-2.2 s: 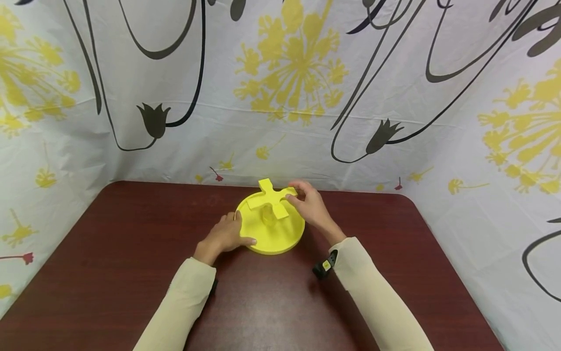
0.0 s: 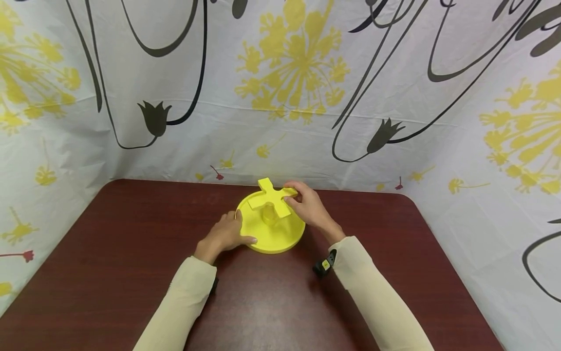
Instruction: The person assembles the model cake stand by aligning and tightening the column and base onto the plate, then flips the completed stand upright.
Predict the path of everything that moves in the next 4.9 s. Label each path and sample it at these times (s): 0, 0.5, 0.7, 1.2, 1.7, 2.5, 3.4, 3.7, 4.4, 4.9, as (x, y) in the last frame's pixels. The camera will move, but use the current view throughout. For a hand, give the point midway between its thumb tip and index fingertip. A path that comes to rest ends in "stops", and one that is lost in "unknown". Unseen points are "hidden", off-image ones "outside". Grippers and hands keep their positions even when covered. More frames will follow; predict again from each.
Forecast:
yellow round plate: (270, 224) (270, 224) (270, 224) (270, 224) (270, 224) (270, 222) (272, 221) (272, 217) (277, 205) (278, 194)
yellow cross-shaped base: (273, 197) (273, 197) (272, 197) (272, 196) (272, 195) (273, 196) (275, 190) (277, 181) (277, 166) (279, 162)
yellow column: (270, 214) (270, 214) (270, 214) (270, 214) (270, 214) (271, 212) (273, 207) (274, 202) (277, 185) (279, 171)
right hand: (288, 193) (287, 197) (285, 199) (284, 201) (283, 200) (304, 219) (302, 223) (305, 220) (316, 204) (316, 199)

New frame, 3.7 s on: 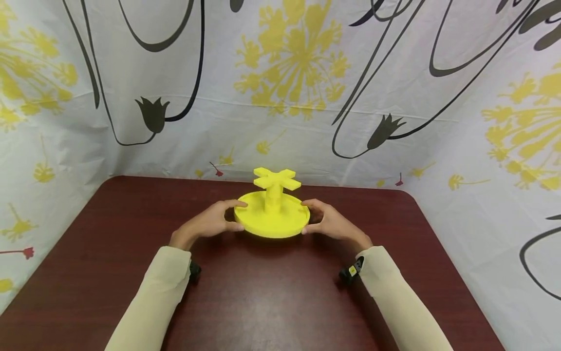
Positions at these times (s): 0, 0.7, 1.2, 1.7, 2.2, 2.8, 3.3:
yellow round plate: (272, 214) (277, 202) (277, 191) (278, 188) (278, 191) (278, 197) (277, 201)
yellow cross-shaped base: (276, 178) (276, 163) (278, 159) (278, 155) hidden hidden (274, 236)
yellow column: (273, 199) (276, 182) (279, 168) hidden hidden hidden hidden
left hand: (251, 216) (248, 201) (246, 191) (246, 187) (246, 186) (246, 185) (245, 190)
right hand: (305, 217) (316, 201) (316, 196) (317, 191) (318, 190) (318, 188) (315, 192)

